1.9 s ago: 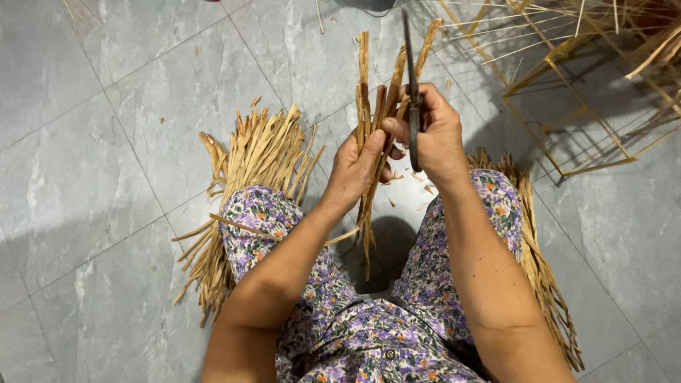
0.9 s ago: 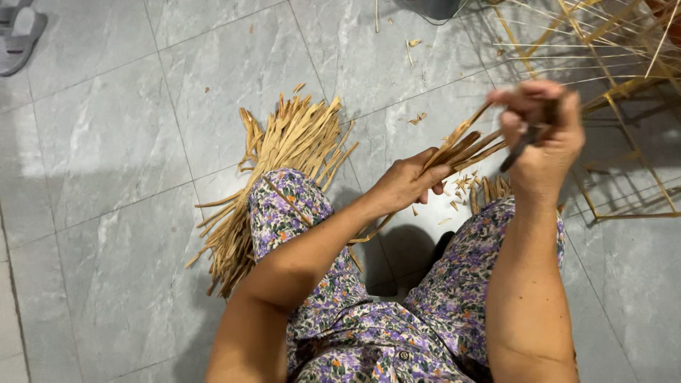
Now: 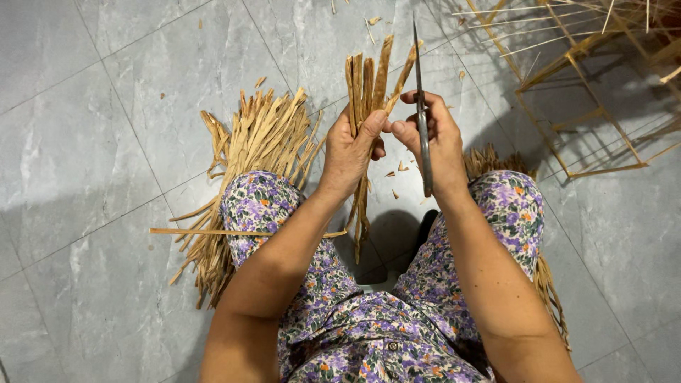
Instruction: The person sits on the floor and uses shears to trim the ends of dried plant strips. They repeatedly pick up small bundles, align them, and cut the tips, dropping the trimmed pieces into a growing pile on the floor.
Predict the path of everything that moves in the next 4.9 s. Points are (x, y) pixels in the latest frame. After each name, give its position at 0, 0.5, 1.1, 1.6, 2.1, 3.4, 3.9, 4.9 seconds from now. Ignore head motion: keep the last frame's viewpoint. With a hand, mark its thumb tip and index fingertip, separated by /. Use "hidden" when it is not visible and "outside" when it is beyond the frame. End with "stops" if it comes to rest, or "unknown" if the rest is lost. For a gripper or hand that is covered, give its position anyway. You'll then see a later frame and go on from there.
large metal shears: (421, 109) (415, 106) (406, 110) (402, 105) (406, 101) (462, 79) (469, 83) (476, 73)
bundle of dried plant strips: (363, 136) (365, 136) (360, 133) (359, 131) (361, 133) (368, 138) (379, 144) (382, 142)
left hand: (379, 114)/(381, 114) (384, 112)/(386, 113) (368, 102)/(375, 109) (370, 102)/(377, 113) (377, 104)/(382, 121) (390, 111)/(393, 123) (398, 117)/(406, 120) (392, 111)/(401, 108)
right hand: (393, 123)/(406, 98) (390, 113)/(397, 102) (379, 127)/(392, 109) (378, 122)/(389, 107) (379, 118)/(393, 108) (418, 91)/(435, 76) (428, 82)/(461, 61) (422, 96)/(448, 63)

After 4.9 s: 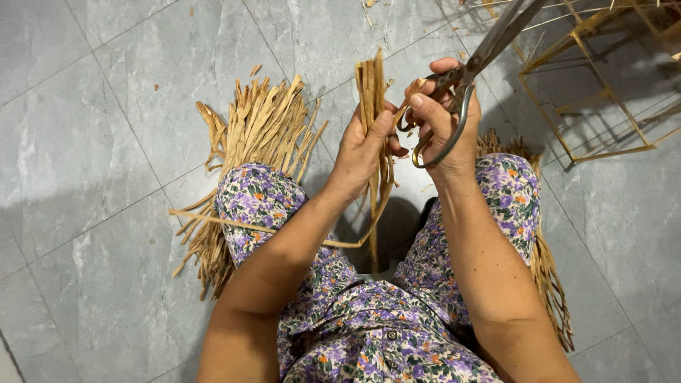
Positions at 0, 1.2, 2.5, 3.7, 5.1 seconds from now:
large metal shears: (464, 77) (388, 105) (452, 71) (398, 105) (438, 79)
bundle of dried plant strips: (377, 144) (362, 135) (380, 143) (365, 134) (365, 135)
left hand: (385, 114)/(394, 109) (368, 100)/(371, 99) (395, 116)/(397, 112) (372, 103)/(373, 103) (389, 111)/(388, 104)
right hand: (413, 100)/(437, 67) (365, 120)/(374, 114) (403, 96)/(426, 71) (374, 121)/(382, 110) (402, 96)/(419, 76)

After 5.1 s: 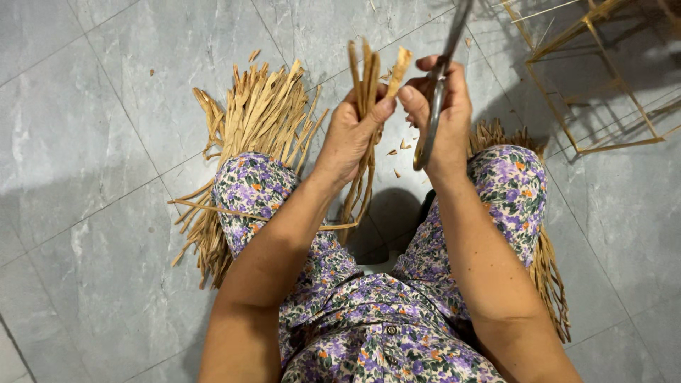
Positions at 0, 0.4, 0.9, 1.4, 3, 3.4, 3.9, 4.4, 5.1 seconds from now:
large metal shears: (442, 70) (393, 96) (392, 96) (407, 79) hidden hidden (517, 176) (546, 162) (339, 86)
bundle of dried plant strips: (365, 128) (354, 124) (356, 124) (349, 121) (550, 148) outside (514, 218) hidden hidden
left hand: (390, 103)/(389, 95) (372, 90)/(373, 83) (370, 91)/(371, 85) (364, 83)/(365, 72) (376, 146)/(377, 116) (387, 153)/(384, 123) (367, 112)/(363, 95) (262, 134)/(263, 135) (292, 204)/(289, 207)
right hand: (403, 88)/(422, 66) (366, 118)/(382, 95) (368, 117)/(376, 108) (367, 116)/(386, 89) outside (669, 245)/(671, 241) (511, 168)/(526, 160) (542, 168)/(550, 149) (353, 113)/(349, 72)

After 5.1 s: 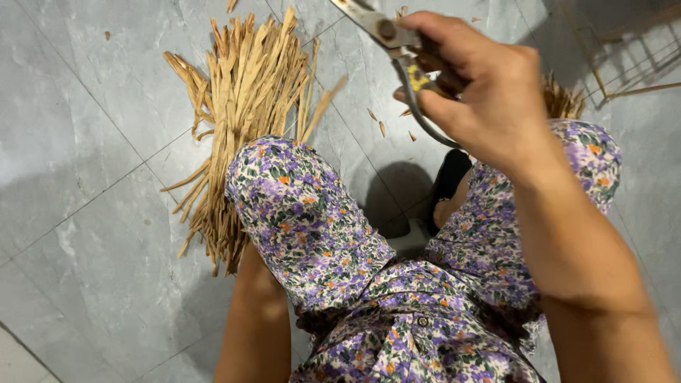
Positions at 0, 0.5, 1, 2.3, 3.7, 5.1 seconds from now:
large metal shears: (396, 40) (450, 0) outside (451, 37) (577, 10) (466, 32)
bundle of dried plant strips: hidden (280, 124) (268, 43) (427, 52) (421, 97) (409, 80)
left hand: (301, 184)/(298, 188) (284, 154)/(279, 160) (286, 34)/(289, 26) (452, 15)/outside (469, 62)/(476, 56) (428, 18)/(428, 20)
right hand: (414, 81)/(416, 16) (434, 47)/outside (474, 16)/outside (417, 82)/(432, 32) (523, 43)/outside (440, 74)/(446, 33)

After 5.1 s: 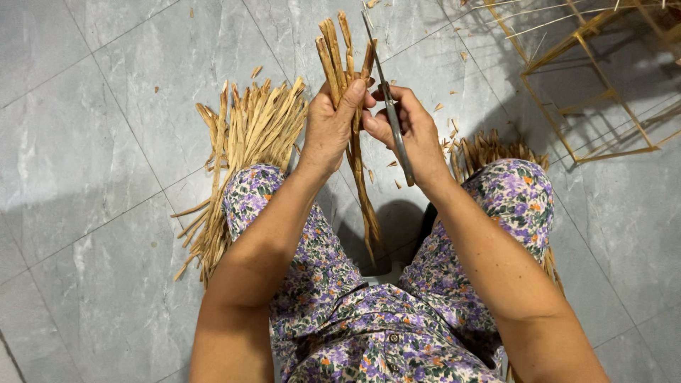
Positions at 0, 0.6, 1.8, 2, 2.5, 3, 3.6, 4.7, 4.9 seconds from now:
large metal shears: (386, 94) (389, 92) (389, 91) (388, 91) (386, 100) (386, 102) (387, 102) (444, 63) (405, 100)
bundle of dried plant strips: (350, 126) (349, 125) (339, 135) (338, 135) (337, 134) (340, 138) (341, 141) (359, 133) (345, 129)
left hand: (357, 84)/(363, 86) (356, 84)/(366, 87) (360, 91)/(366, 109) (357, 89)/(366, 107) (353, 82)/(374, 92) (358, 86)/(379, 85) (356, 89)/(379, 90) (386, 108)/(385, 103) (366, 93)/(363, 91)
right hand: (366, 121)/(377, 94) (368, 117)/(376, 104) (371, 118)/(380, 103) (369, 119)/(379, 112) (367, 125)/(376, 106) (364, 124)/(376, 106) (365, 124)/(376, 113) (402, 88)/(416, 66) (376, 111)/(388, 90)

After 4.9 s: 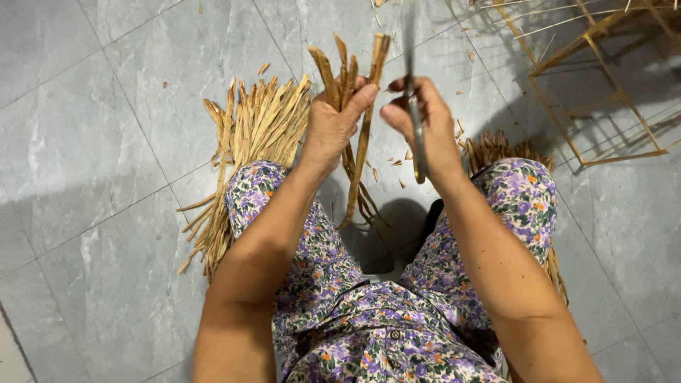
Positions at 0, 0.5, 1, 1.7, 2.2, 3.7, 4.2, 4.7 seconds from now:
large metal shears: (412, 98) (393, 96) (393, 97) (413, 85) (383, 89) (555, 200) (508, 159) (427, 88)
bundle of dried plant strips: (351, 126) (351, 128) (353, 129) (358, 123) (367, 111) (543, 239) hidden hidden
left hand: (372, 91)/(370, 89) (374, 93)/(371, 93) (374, 92)/(372, 91) (354, 79)/(360, 86) (363, 78)/(376, 74) (233, 41)/(233, 48) (259, 139)/(255, 131) (269, 155)/(255, 128)
right hand: (382, 109)/(394, 87) (368, 117)/(380, 100) (370, 117)/(379, 114) (372, 114)/(395, 88) (366, 111)/(381, 87) (540, 210)/(561, 205) (533, 154)/(545, 132) (410, 116)/(421, 87)

